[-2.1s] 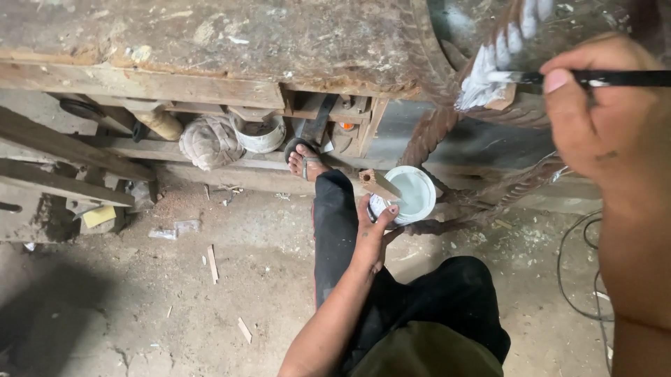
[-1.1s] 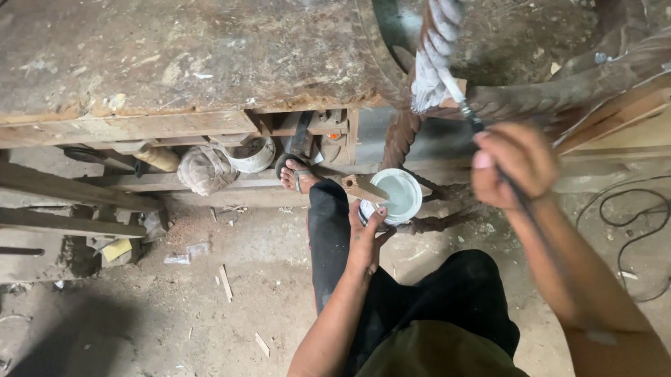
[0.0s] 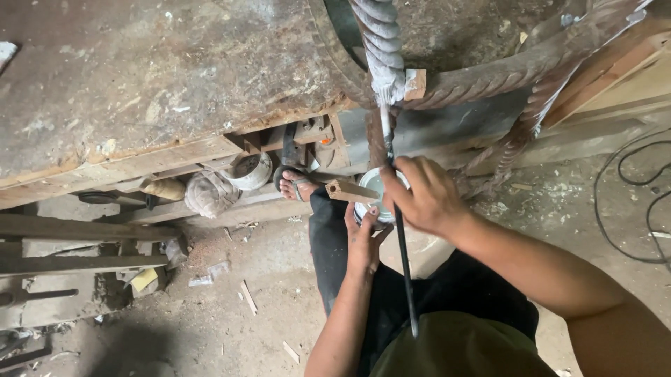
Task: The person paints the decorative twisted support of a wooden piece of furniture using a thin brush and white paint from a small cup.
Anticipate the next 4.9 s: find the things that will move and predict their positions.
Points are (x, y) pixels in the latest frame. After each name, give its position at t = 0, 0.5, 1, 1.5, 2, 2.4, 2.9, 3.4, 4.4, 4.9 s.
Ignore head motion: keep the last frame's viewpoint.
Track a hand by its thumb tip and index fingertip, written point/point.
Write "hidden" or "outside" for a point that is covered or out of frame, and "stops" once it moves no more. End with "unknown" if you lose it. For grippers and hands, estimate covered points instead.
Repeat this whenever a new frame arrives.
thin black-handled paintbrush: (398, 209) (388, 207) (447, 187) (468, 216) (507, 204) (495, 223) (459, 200) stops
right hand: (386, 183)/(381, 172) (384, 170)/(383, 163) (413, 191)/(411, 184) (423, 216)/(414, 217) (463, 200)/(456, 192) (458, 203)/(451, 191) (437, 180)/(433, 166) (435, 175)/(429, 162) (439, 178)/(433, 166) (438, 181)/(434, 171)

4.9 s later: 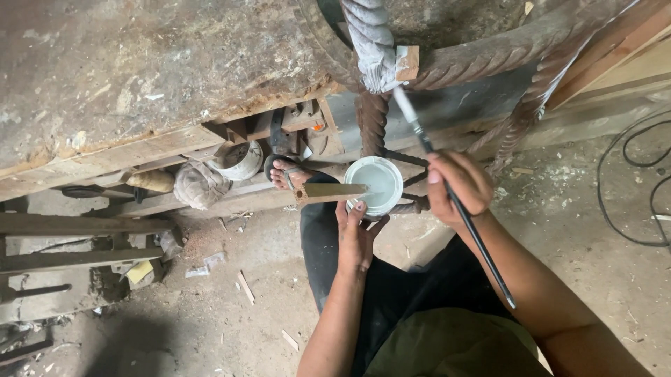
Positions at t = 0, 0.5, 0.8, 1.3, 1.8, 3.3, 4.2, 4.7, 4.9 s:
thin black-handled paintbrush: (448, 188) (424, 189) (420, 191) (420, 193) (403, 186) (298, 165) (286, 151) (278, 155) (259, 126)
small white paint cup with wooden stir stick: (373, 186) (372, 186) (374, 187) (371, 188) (370, 190) (359, 206) (369, 207) (363, 210) (370, 196)
left hand: (361, 200)/(346, 190) (359, 200)/(343, 191) (360, 200)/(344, 191) (355, 203)/(341, 192) (353, 206)/(338, 192) (346, 201)/(335, 192) (356, 201)/(347, 189) stops
right hand: (430, 170)/(427, 159) (407, 170)/(401, 155) (403, 171)/(397, 158) (404, 175)/(398, 159) (386, 165)/(381, 147) (305, 141)/(314, 150) (298, 132)/(306, 132) (303, 135)/(315, 140) (285, 98)/(296, 103)

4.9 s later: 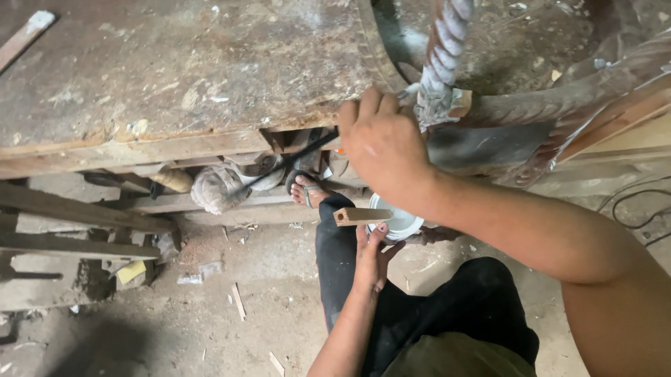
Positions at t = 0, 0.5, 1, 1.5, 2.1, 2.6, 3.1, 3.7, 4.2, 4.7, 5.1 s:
thin black-handled paintbrush: (330, 137) (337, 171) (337, 171) (338, 175) (357, 191) (368, 203) (448, 192) (481, 217) (519, 219) (509, 251) (493, 230)
small white paint cup with wooden stir stick: (397, 219) (390, 231) (387, 233) (390, 233) (385, 236) (389, 235) (395, 214) stops
right hand: (359, 117)/(367, 123) (360, 150)/(374, 156) (359, 152)/(372, 155) (356, 151)/(367, 151) (369, 171)/(377, 169) (381, 181)/(387, 174) (424, 187)/(428, 178) (437, 211)/(430, 207) (468, 223)/(465, 220) (463, 240)/(455, 233) (465, 210)/(461, 199)

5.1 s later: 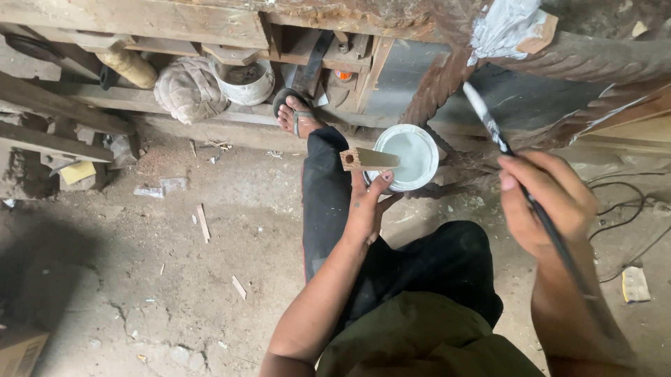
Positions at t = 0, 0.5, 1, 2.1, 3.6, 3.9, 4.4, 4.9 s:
thin black-handled paintbrush: (533, 201) (492, 168) (475, 168) (462, 175) (471, 164) (472, 160) (479, 169) (466, 166)
left hand: (388, 173)/(377, 158) (386, 175)/(374, 156) (389, 170)/(364, 152) (389, 175)/(364, 155) (385, 175)/(368, 157) (383, 176)/(364, 158) stops
right hand: (506, 173)/(503, 159) (487, 142)/(480, 129) (473, 136)/(463, 126) (461, 145)/(450, 136) (469, 142)/(459, 129) (467, 141)/(457, 129) (472, 144)/(464, 138) (462, 143)/(453, 134)

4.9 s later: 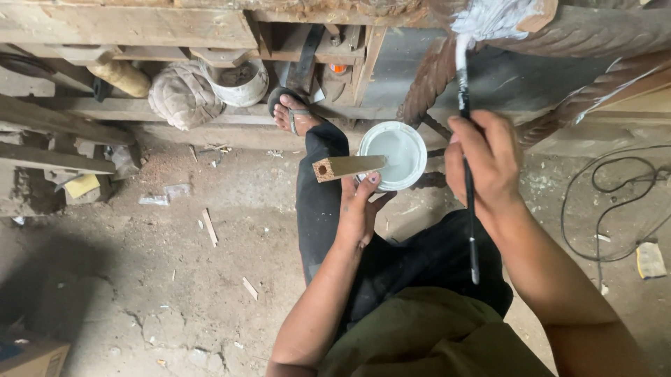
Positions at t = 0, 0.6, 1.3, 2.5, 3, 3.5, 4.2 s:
thin black-handled paintbrush: (467, 155) (483, 167) (487, 161) (507, 168) (547, 177) (418, 323) (618, 210)
small white paint cup with wooden stir stick: (391, 156) (391, 154) (394, 152) (402, 155) (410, 157) (493, 153) (435, 174)
left hand: (377, 173)/(358, 154) (378, 172)/(356, 155) (383, 166)/(364, 149) (393, 167)/(374, 151) (397, 170)/(377, 152) (491, 161)/(464, 124) (421, 187)/(398, 171)
right hand: (461, 132)/(450, 123) (477, 143)/(468, 135) (483, 143)/(474, 131) (496, 144)/(487, 133) (513, 145)/(503, 135) (422, 347)/(389, 333) (642, 246)/(605, 205)

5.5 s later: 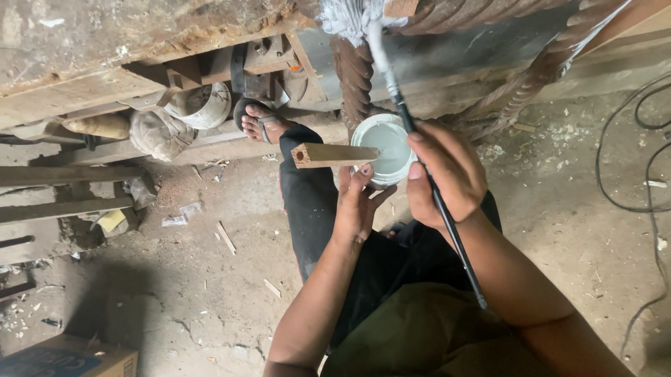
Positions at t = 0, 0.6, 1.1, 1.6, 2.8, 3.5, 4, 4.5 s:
thin black-handled paintbrush: (424, 162) (431, 165) (427, 175) (415, 163) (463, 181) (449, 174) (404, 206) (352, 163)
small white paint cup with wooden stir stick: (384, 150) (387, 149) (386, 149) (383, 148) (375, 149) (367, 149) stops
left hand: (368, 163)/(356, 149) (369, 163)/(359, 151) (368, 162)/(358, 150) (368, 160)/(357, 148) (355, 171)/(356, 157) (345, 171)/(346, 148) (343, 166)/(338, 148) (341, 163)/(338, 145)
right hand: (414, 165)/(407, 134) (423, 173)/(421, 141) (417, 172)/(412, 143) (407, 171)/(403, 142) (440, 137)/(431, 107) (440, 140)/(433, 118) (368, 143)/(354, 126) (314, 137)/(317, 122)

